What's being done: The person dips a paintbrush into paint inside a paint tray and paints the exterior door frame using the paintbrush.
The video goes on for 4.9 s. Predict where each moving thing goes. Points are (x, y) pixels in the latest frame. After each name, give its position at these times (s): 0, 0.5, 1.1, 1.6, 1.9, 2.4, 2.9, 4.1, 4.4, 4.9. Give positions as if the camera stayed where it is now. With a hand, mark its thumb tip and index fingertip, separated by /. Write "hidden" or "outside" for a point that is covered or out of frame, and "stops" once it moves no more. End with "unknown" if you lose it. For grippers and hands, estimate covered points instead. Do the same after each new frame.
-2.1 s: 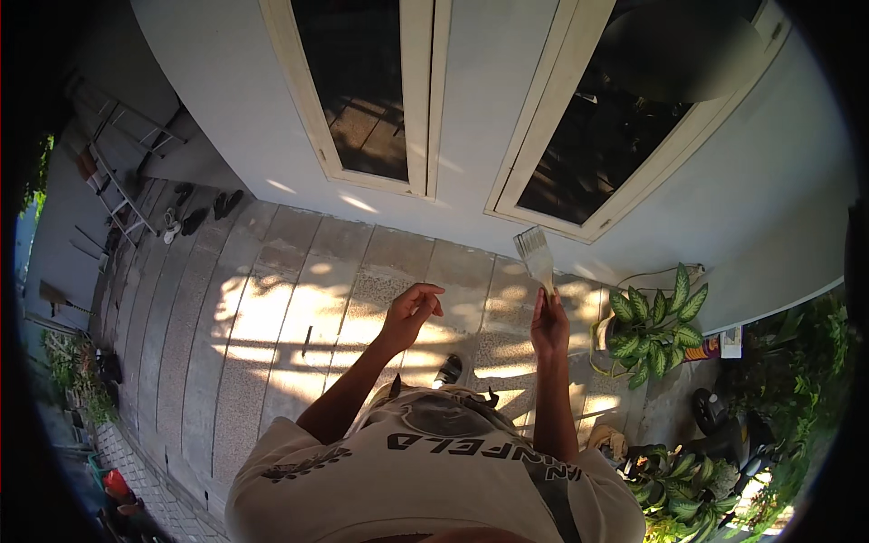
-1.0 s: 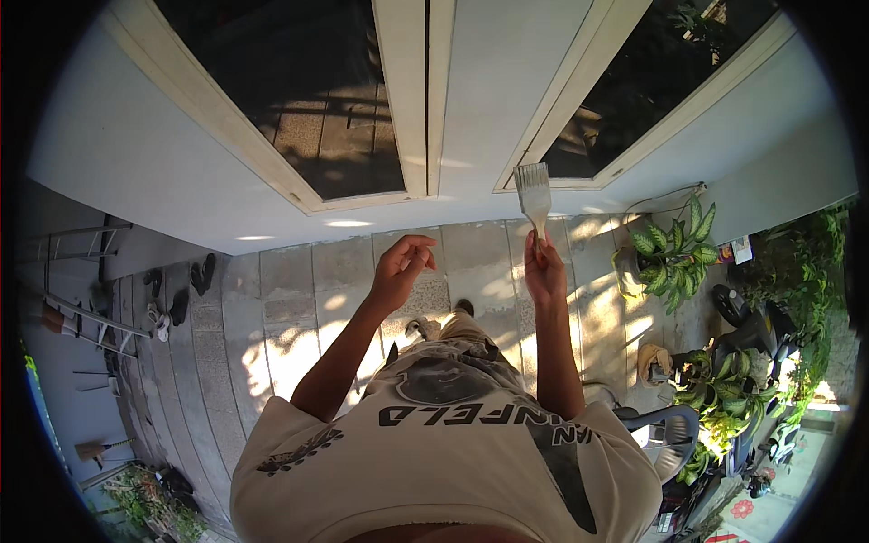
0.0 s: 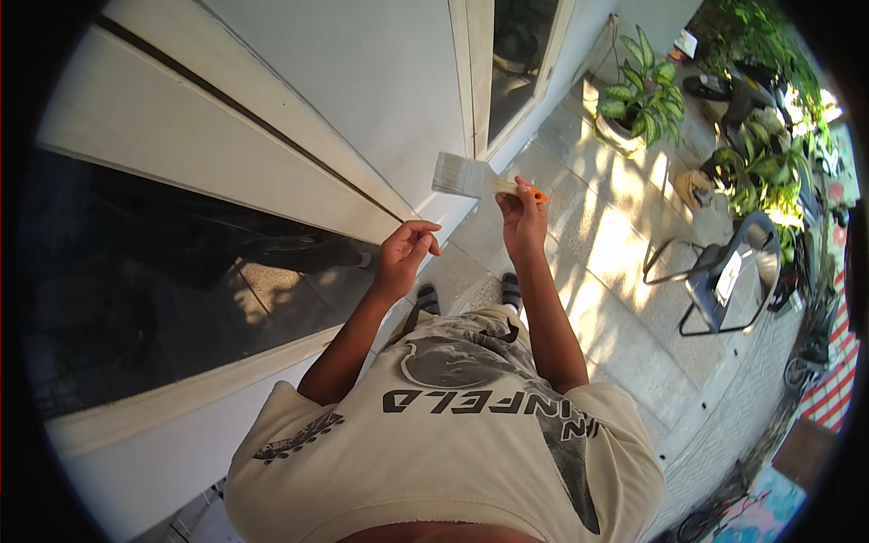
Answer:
paintbrush with orange-tipped handle: (492, 183) (443, 180) (437, 185) (447, 199) (435, 160) (459, 206) (443, 170) (434, 193) (432, 152) (431, 182)
left hand: (429, 239)/(437, 231) (388, 251)/(398, 244) stops
right hand: (524, 185)/(517, 180) (471, 195)/(466, 189) (454, 189)/(452, 186) (464, 202)/(461, 200) (459, 166)/(454, 162) (470, 207)/(468, 207) (468, 180)/(465, 175) (446, 194)/(443, 193) (464, 167)/(461, 162) (442, 181)/(441, 181)

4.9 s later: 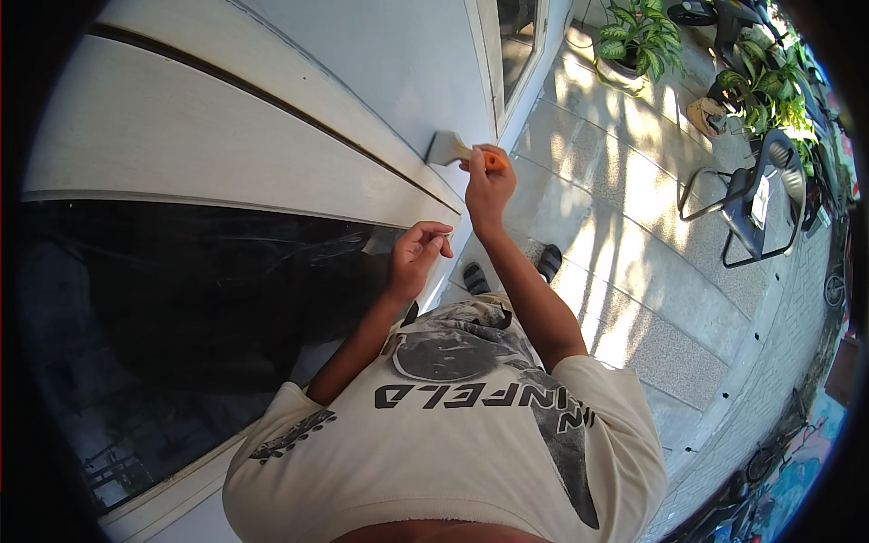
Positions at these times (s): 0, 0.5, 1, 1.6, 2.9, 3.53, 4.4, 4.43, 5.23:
paintbrush with orange-tipped handle: (467, 153) (474, 145) (470, 123) (488, 181) (471, 157) (487, 174) (491, 172) (496, 179) (488, 162)
right hand: (479, 149)/(477, 150) (498, 149)/(493, 148) (497, 129)/(491, 124) (500, 178)/(498, 179) (483, 156)/(480, 154) (501, 174)/(498, 171) (504, 167)/(502, 165) (504, 169)/(501, 168) (503, 161)/(500, 160)

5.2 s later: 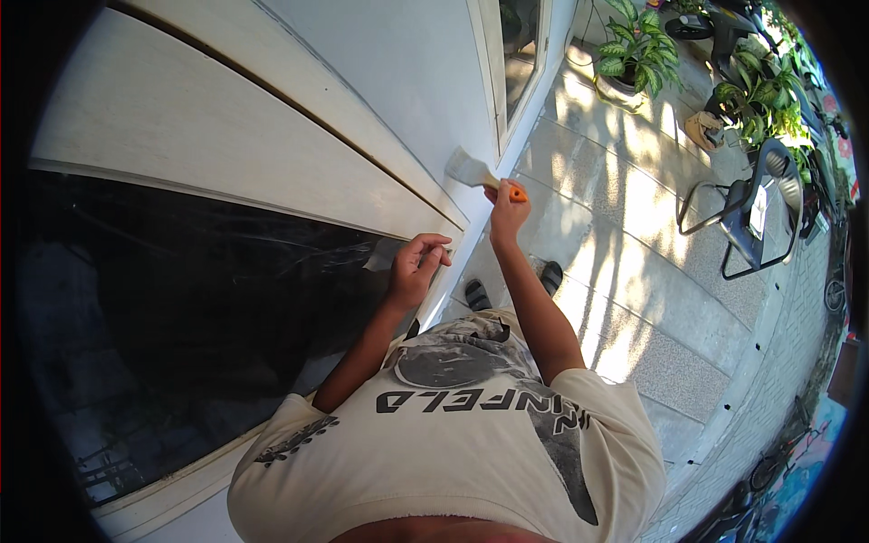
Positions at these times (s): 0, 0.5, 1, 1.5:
paintbrush with orange-tipped handle: (489, 179) (465, 121) (492, 191) (473, 112)
right hand: (503, 178)/(500, 177) (503, 136)/(494, 130) (501, 186)/(498, 186) (509, 122)/(501, 118)

